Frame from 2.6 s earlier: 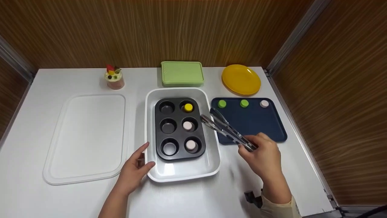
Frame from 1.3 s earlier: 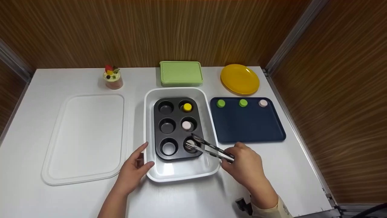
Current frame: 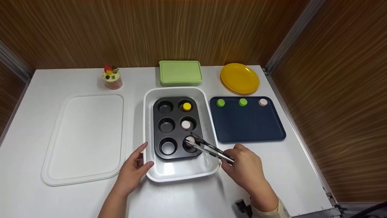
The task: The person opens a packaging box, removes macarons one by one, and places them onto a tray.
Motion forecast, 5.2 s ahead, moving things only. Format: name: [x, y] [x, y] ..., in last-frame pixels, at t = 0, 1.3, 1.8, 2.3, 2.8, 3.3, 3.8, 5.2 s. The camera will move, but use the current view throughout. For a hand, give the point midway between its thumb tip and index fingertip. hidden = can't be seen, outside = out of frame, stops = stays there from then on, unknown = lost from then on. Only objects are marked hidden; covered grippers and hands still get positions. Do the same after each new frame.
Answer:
metal tongs: [210, 149] [243, 136] [242, 143] [241, 144] [243, 135] [227, 126] [209, 125] [201, 127]
pink macaron: [190, 140] [225, 124] [226, 132] stops
right hand: [228, 158] [259, 148] [258, 152] [258, 154] [259, 146] [245, 138] [227, 134] [219, 137]

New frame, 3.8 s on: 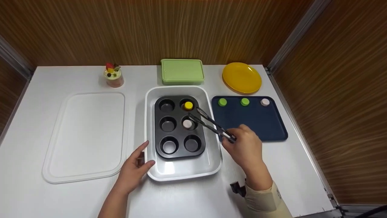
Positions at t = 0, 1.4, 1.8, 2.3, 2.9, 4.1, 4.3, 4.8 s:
metal tongs: [211, 124] [202, 127] [202, 127] [205, 128] [217, 125] [270, 138] [270, 142] [265, 146]
pink macaron: [187, 124] [188, 122] [188, 122] [189, 120] [199, 112] [255, 121] [255, 127] [250, 133]
right hand: [229, 134] [220, 137] [220, 138] [222, 137] [234, 135] [284, 151] [283, 155] [280, 159]

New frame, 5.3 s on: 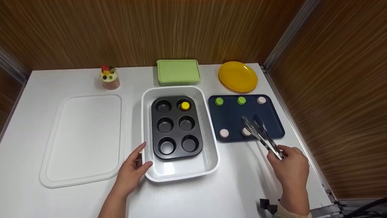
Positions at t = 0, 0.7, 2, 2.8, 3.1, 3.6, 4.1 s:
metal tongs: [264, 136] [238, 114] [198, 108] [195, 109] [196, 109] [198, 105] [213, 102]
yellow macaron: [185, 105] [185, 105] [185, 105] [184, 106] [184, 105] [185, 99] [198, 92]
right hand: [278, 148] [254, 126] [214, 117] [211, 117] [211, 118] [214, 116] [228, 112]

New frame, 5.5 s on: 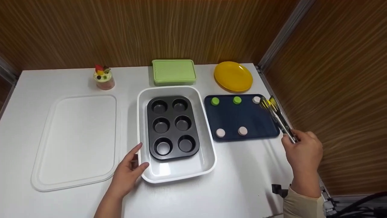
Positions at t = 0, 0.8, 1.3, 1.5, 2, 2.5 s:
metal tongs: [279, 119] [279, 138] [280, 139] [286, 133] [277, 126] [275, 124]
yellow macaron: [267, 104] [268, 126] [265, 129] stops
right hand: [292, 131] [291, 149] [293, 149] [296, 144] [287, 135] [284, 135]

